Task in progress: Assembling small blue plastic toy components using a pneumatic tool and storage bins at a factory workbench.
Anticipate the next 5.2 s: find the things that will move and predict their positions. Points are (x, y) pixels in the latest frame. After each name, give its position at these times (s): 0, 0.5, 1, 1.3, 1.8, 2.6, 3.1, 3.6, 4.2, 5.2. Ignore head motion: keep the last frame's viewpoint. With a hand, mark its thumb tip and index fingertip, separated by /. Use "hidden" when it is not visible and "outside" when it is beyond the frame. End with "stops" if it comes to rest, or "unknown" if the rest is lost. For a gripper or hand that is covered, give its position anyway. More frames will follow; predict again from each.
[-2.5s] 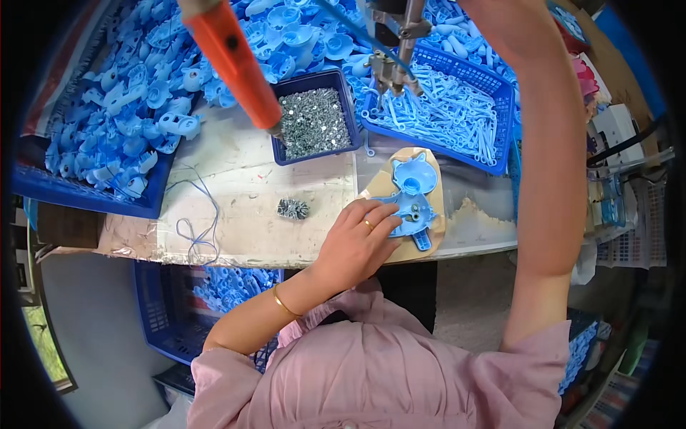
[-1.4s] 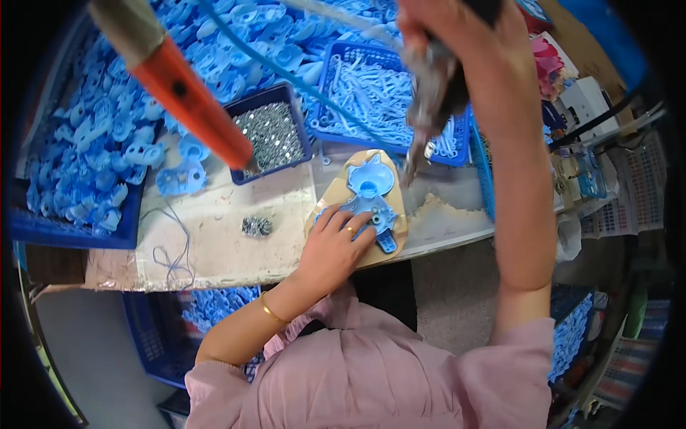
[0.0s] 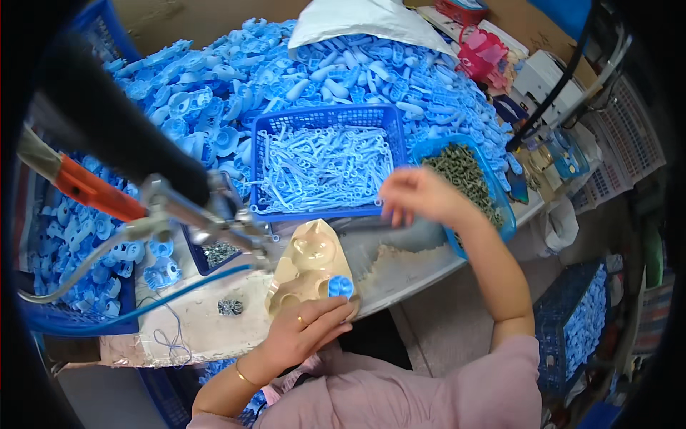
blue cat-shaped toy shell: (162, 268) (162, 268) (162, 268) (162, 268) (162, 268) (162, 268) (162, 268) (162, 268) (162, 268) (262, 307)
blue toy hind leg: (340, 287) (308, 294) (287, 289) (290, 293) (286, 294) (280, 283) (296, 280) (291, 283) (296, 303) (294, 317)
left hand: (343, 329)/(349, 309) (316, 326)/(315, 308) (294, 317)/(292, 301) (295, 320)/(294, 303) (291, 320)/(288, 304) (284, 309)/(280, 292) (298, 312)/(298, 295) (294, 312)/(293, 295) (308, 334)/(304, 316) (291, 344)/(292, 334)
right hand: (381, 195)/(381, 202) (340, 96)/(335, 78) (366, 75)/(360, 74) (343, 85)/(342, 82) (365, 89)/(366, 85) (363, 95)/(359, 78) (322, 105)/(317, 95) (373, 66)/(373, 60) (336, 295)/(324, 290) (341, 279)/(334, 273)

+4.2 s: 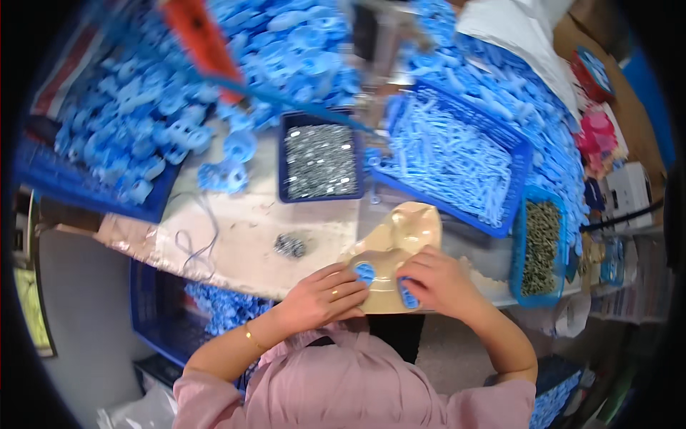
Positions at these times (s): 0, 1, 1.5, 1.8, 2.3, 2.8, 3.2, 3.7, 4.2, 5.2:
blue cat-shaped toy shell: (227, 169) (348, 269) (398, 267) (398, 265) (395, 259) (400, 259) (402, 260) (404, 249) stops
blue toy hind leg: (363, 275) (360, 287) (358, 294) (358, 295) (356, 293) (356, 290) hidden hidden hidden hidden
thin blue link rod: hidden hidden hidden hidden hidden hidden (494, 181) (429, 261) (430, 274) (432, 277)
left hand: (359, 309)/(367, 290) (343, 314)/(354, 306) (355, 297)/(361, 245) (355, 295)/(364, 246) (355, 295)/(370, 247) (360, 299)/(374, 258) (373, 291)/(387, 257) (428, 272)/(436, 242) (418, 278)/(423, 275) (422, 282)/(425, 278)
right hand: (407, 284)/(400, 274) (428, 274)/(425, 265) (398, 302)/(387, 285) (403, 308)/(382, 292) (403, 300)/(384, 284) (452, 193)/(454, 184) (495, 167)/(493, 171) (449, 264)/(450, 251) (554, 223)/(558, 217) (499, 252)/(491, 241)

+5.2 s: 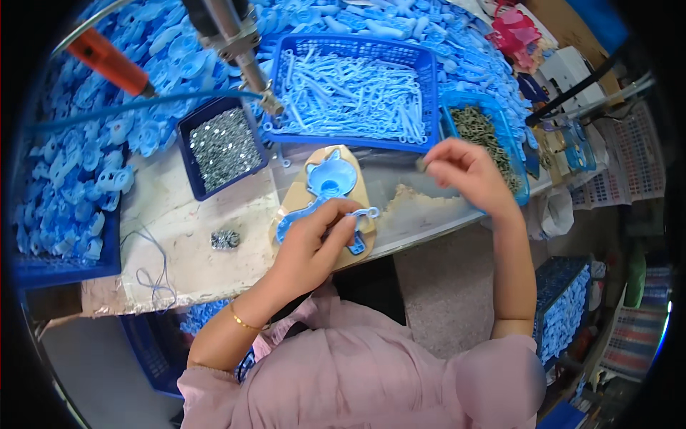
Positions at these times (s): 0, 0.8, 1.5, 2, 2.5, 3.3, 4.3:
orange electric screwdriver: (109, 61) (109, 61) (109, 61) (109, 61) (109, 61) (217, 76) (239, 92)
blue cat-shaped toy shell: (325, 195) (325, 195) (324, 212) (327, 213) (315, 217) (290, 226) (290, 226)
thin blue link rod: (362, 213) (359, 243) (319, 225) (325, 225) stops
small metal spring: (422, 164) (375, 240) (345, 219) stops
left hand: (353, 222)/(358, 217) (360, 249)/(355, 244) (307, 236)/(297, 211) (306, 233)/(302, 227) (302, 227)/(296, 219) (251, 159)/(240, 150) (288, 211)/(276, 205)
right hand: (432, 165)/(420, 157) (377, 241)/(372, 220) (346, 217)/(350, 200) (347, 220)/(344, 208) (203, 220)/(184, 158) (183, 147)/(185, 121) (202, 158)/(204, 127)

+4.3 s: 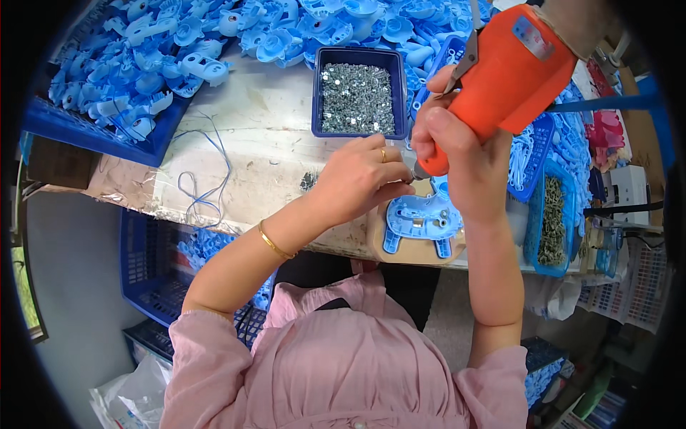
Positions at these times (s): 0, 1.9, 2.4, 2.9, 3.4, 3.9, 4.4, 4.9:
black pneumatic screwdriver: (476, 67) (476, 67) (555, 114) (581, 153) (506, 35) outside stops
orange electric screwdriver: (498, 86) (371, 35) stops
blue cat-shaped toy shell: (426, 212) (442, 212) (448, 208) (447, 202) (468, 222) (236, 283) hidden hidden
blue toy front leg: (443, 248) (443, 248) (443, 248) (443, 248) (439, 274) hidden hidden hidden
blue toy hind leg: hidden hidden hidden hidden hidden hidden (480, 217) (432, 238)
left hand: (405, 192)/(398, 181) (400, 237)/(396, 230) (425, 243)/(430, 232) (425, 240)/(431, 228) (415, 261)/(424, 248) (232, 299)/(217, 275) (465, 239)/(483, 201) (415, 259)/(432, 232)
right hand: (430, 108)/(431, 79) (590, 115)/(595, 74) (610, 56)/outside (564, 160)/(570, 100) unknown

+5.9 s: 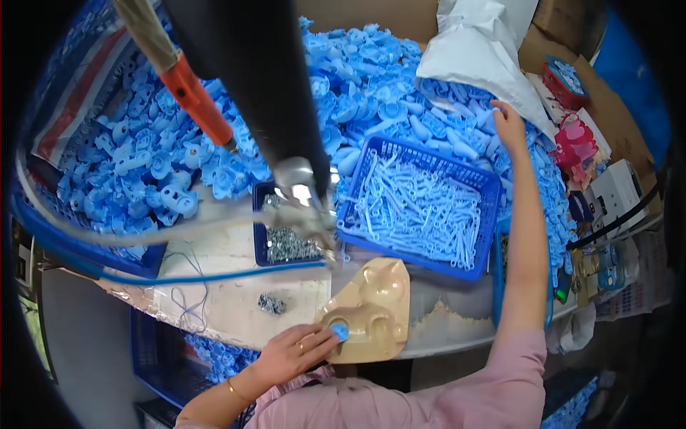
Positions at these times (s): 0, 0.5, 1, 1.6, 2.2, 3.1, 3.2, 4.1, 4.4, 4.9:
blue cat-shaped toy shell: hidden hidden hidden hidden (454, 256) (367, 304) (369, 303) (371, 311) (376, 307) (376, 307)
thin blue link rod: hidden hidden hidden hidden hidden hidden hidden (463, 246) (369, 310) (374, 327)
left hand: (326, 354)/(336, 339) (334, 353)/(341, 332) (336, 354)/(342, 333) (340, 355)/(344, 334) (335, 354)/(342, 340) (338, 359)/(345, 349) (340, 357)/(347, 349) (355, 349)/(365, 338) (373, 311)/(390, 292) (373, 331)/(379, 327)
right hand: (491, 117)/(489, 104) (382, 326)/(389, 319) (355, 160)/(357, 153) (372, 117)/(373, 113) (496, 256)/(497, 251) (375, 341)/(352, 327) (375, 340)/(353, 325) (471, 228)/(467, 220) (395, 319)/(384, 312) (514, 267)/(511, 254)

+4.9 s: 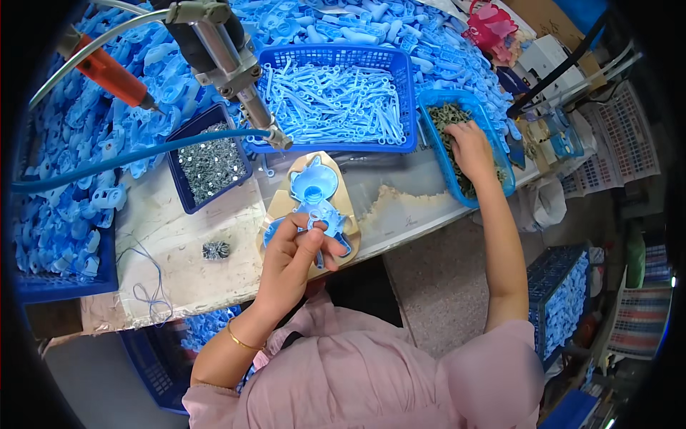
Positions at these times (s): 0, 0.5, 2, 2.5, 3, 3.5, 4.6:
orange electric screwdriver: (109, 75) (109, 75) (109, 75) (109, 75) (109, 75) (143, 94) (205, 112)
blue cat-shaped toy shell: (313, 206) (313, 206) (303, 216) (309, 218) (294, 247) (291, 232) (291, 232)
thin blue link rod: (316, 227) (328, 227) (304, 227) (308, 229) (302, 230) (295, 232) (295, 232)
small metal spring: hidden (383, 182) (330, 220) (330, 223) (323, 225) (315, 227) (315, 227)
left hand: (315, 230)/(323, 226) (326, 230)/(325, 224) (294, 239)/(282, 222) (295, 240)/(288, 238) (286, 237)/(273, 224) (212, 180)/(208, 175) (275, 226)/(258, 222)
right hand: (457, 141)/(449, 128) (396, 177)/(385, 171) (330, 215)/(334, 206) (333, 223)/(330, 213) (163, 200)/(152, 164) (129, 122)/(132, 84) (185, 198)/(183, 160)

